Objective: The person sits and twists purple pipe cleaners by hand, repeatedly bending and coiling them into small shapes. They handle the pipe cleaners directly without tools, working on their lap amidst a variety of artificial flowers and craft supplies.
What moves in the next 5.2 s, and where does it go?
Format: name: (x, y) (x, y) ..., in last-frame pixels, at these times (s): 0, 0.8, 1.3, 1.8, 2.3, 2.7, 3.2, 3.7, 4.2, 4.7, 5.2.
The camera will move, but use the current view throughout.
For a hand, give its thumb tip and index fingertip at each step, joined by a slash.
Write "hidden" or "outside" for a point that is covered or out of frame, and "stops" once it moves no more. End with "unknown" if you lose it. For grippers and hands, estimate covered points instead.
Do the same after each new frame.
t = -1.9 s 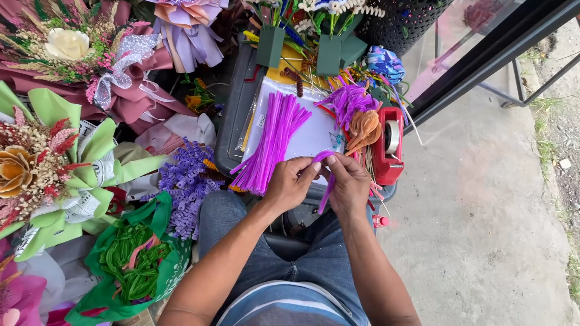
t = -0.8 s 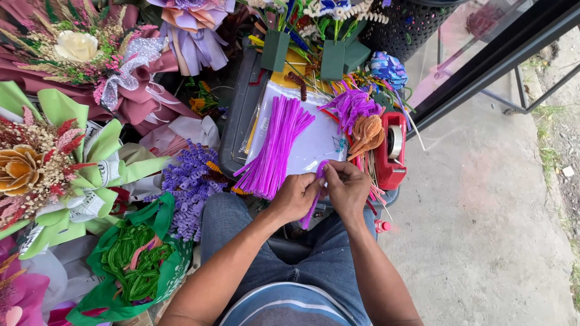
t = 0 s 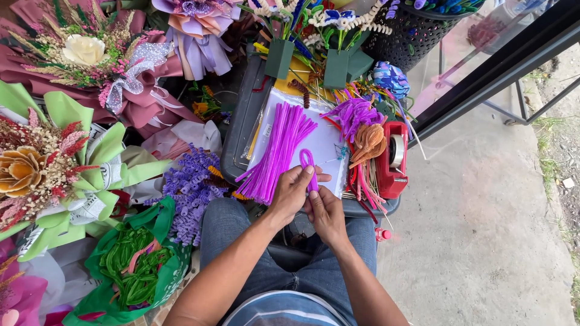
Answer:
small bunch of folded purple pipe cleaners: (310, 174) (319, 217) (322, 228) (323, 231) (326, 224) (322, 214) (310, 229) (305, 228) (308, 238) stops
left hand: (312, 167)/(323, 169) (304, 214)/(311, 206) (310, 233)/(307, 225) (312, 236)/(307, 233) (310, 226)/(314, 226) (306, 215)/(306, 222) (303, 221)/(303, 229) (302, 223)/(303, 230) (305, 239)/(291, 239) (305, 239)/(301, 243) (306, 244)/(297, 243)
right hand: (313, 189)/(302, 203) (334, 221)/(342, 231) (335, 230)/(334, 238) (335, 232)/(335, 241) (344, 225)/(344, 234) (328, 223)/(335, 195) (299, 231)/(297, 216) (303, 231)/(307, 229) (311, 238)/(316, 246) (310, 240)/(319, 249) (310, 240)/(319, 250)

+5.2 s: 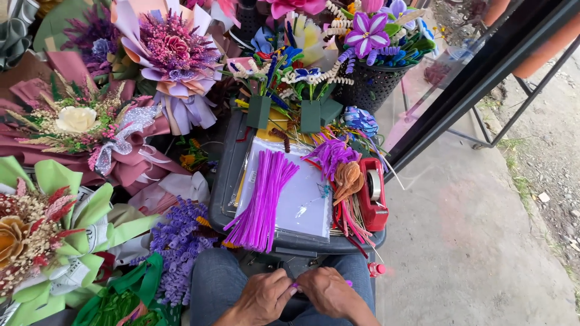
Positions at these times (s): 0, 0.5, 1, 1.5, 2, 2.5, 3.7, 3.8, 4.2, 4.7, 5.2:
small bunch of folded purple pipe cleaners: (295, 285) (297, 291) (292, 296) (291, 299) (295, 303) (297, 300) (298, 287) (299, 286) (295, 289) (295, 288) (299, 292)
left hand: (296, 289)/(288, 289) (294, 296)/(287, 297) (292, 302)/(277, 303) (292, 303)/(274, 304) (297, 304)/(273, 305) (297, 298)/(278, 306) (290, 268)/(291, 265) (289, 267)/(292, 263) (293, 269)/(294, 262) stops
right hand: (300, 284)/(309, 294) (302, 291)/(309, 299) (297, 294)/(304, 301) (293, 300)/(297, 303) (296, 302)/(305, 308) (294, 301)/(299, 307) (292, 270)/(289, 271) (290, 269)/(288, 272) (293, 268)/(295, 270) (293, 272)/(295, 272) (295, 274)/(296, 272)

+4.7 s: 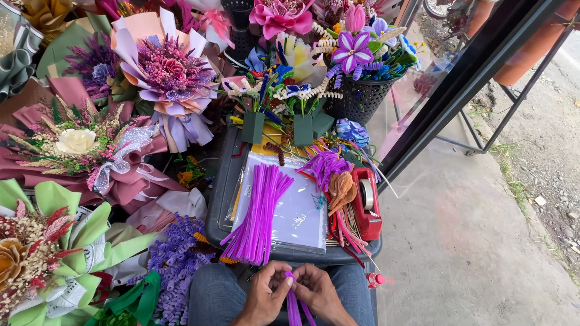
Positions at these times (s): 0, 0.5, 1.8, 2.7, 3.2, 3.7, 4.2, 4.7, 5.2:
small bunch of folded purple pipe cleaners: (292, 299) (296, 302) (289, 300) (286, 280) (280, 252) (291, 251) (309, 232) (309, 234) (298, 230)
left hand: (291, 278)/(291, 269) (293, 280)/(293, 273) (294, 278)/(292, 277) (272, 256)/(275, 254) (280, 220)/(277, 215) (293, 220)/(291, 215) (296, 249)/(298, 244) (289, 249)/(292, 248) (279, 244)/(283, 245)
right hand: (289, 282)/(292, 282) (292, 284)/(293, 283) (287, 285)/(291, 280) (295, 287)/(295, 285) (330, 250)/(326, 236) (296, 246)/(292, 237) (300, 234)/(300, 237) (299, 238)/(299, 235) (304, 237)/(308, 233)

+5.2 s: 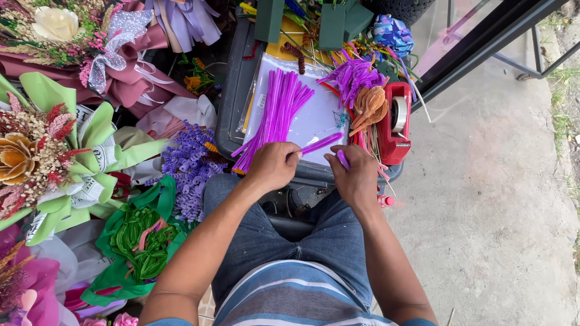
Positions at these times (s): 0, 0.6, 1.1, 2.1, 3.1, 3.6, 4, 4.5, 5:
small bunch of folded purple pipe cleaners: (321, 145) (320, 164) (316, 168) (308, 161) (312, 176) (321, 185) (326, 190) (323, 183) (319, 194)
left hand: (298, 159)/(302, 161) (312, 167)/(316, 173) (314, 162)/(318, 167) (302, 144)/(310, 149) (298, 151)/(311, 157) (324, 190)/(327, 192) (325, 188)/(325, 196) (321, 186)/(323, 192) (323, 193)/(326, 203)
right hand: (326, 154)/(331, 150) (321, 155)/(321, 156) (316, 149)/(316, 152) (307, 170)/(304, 184) (301, 173)/(301, 194) (332, 148)/(324, 149) (347, 153)/(330, 156) (340, 157)/(326, 158) (338, 162)/(326, 167)

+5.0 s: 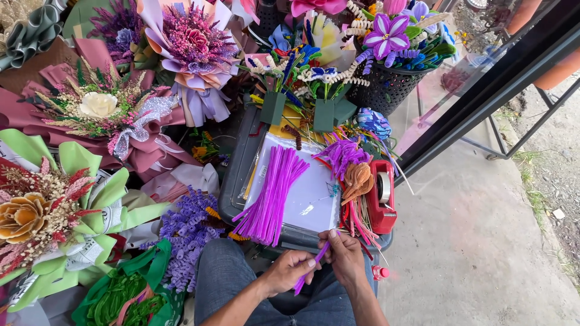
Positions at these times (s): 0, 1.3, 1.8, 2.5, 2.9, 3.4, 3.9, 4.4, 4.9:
small bunch of folded purple pipe cleaners: (314, 263) (308, 241) (304, 238) (299, 255) (301, 255) (303, 252) (302, 252) (302, 258) (308, 256)
left hand: (317, 261)/(320, 272) (310, 249)/(312, 248) (305, 242)/(309, 240) (299, 259)/(295, 260) (299, 256)/(292, 260) (299, 253)/(296, 260) (302, 254)/(304, 253) (300, 263)/(298, 259) (303, 254)/(299, 267)
right hand: (331, 231)/(320, 237) (310, 245)/(309, 243) (306, 246)/(305, 248) (310, 256)/(304, 252) (304, 256)/(304, 256) (307, 254)/(305, 253) (306, 252)/(305, 250) (308, 259)/(306, 258) (311, 250)/(309, 251)

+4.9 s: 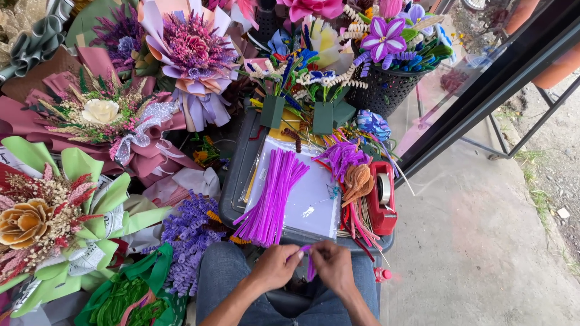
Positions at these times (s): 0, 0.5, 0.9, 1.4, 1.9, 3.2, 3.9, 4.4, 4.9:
small bunch of folded purple pipe cleaners: (308, 256) (312, 229) (311, 227) (296, 223) (293, 224) (296, 248) (292, 250) stops
left hand: (303, 255)/(299, 268) (308, 229)/(302, 247) (311, 227)/(305, 247) (303, 228)/(304, 237) (299, 228)/(306, 229) (296, 234)/(300, 248) (297, 243)/(300, 243) (291, 245)/(292, 252) (294, 242)/(296, 244)
right hand: (312, 250)/(309, 252) (313, 215)/(314, 219) (313, 211)/(315, 212) (302, 223)/(299, 216) (297, 234)/(298, 218) (294, 256)/(295, 273) (297, 260)/(296, 257) (308, 251)/(307, 253) (316, 244)/(313, 246)

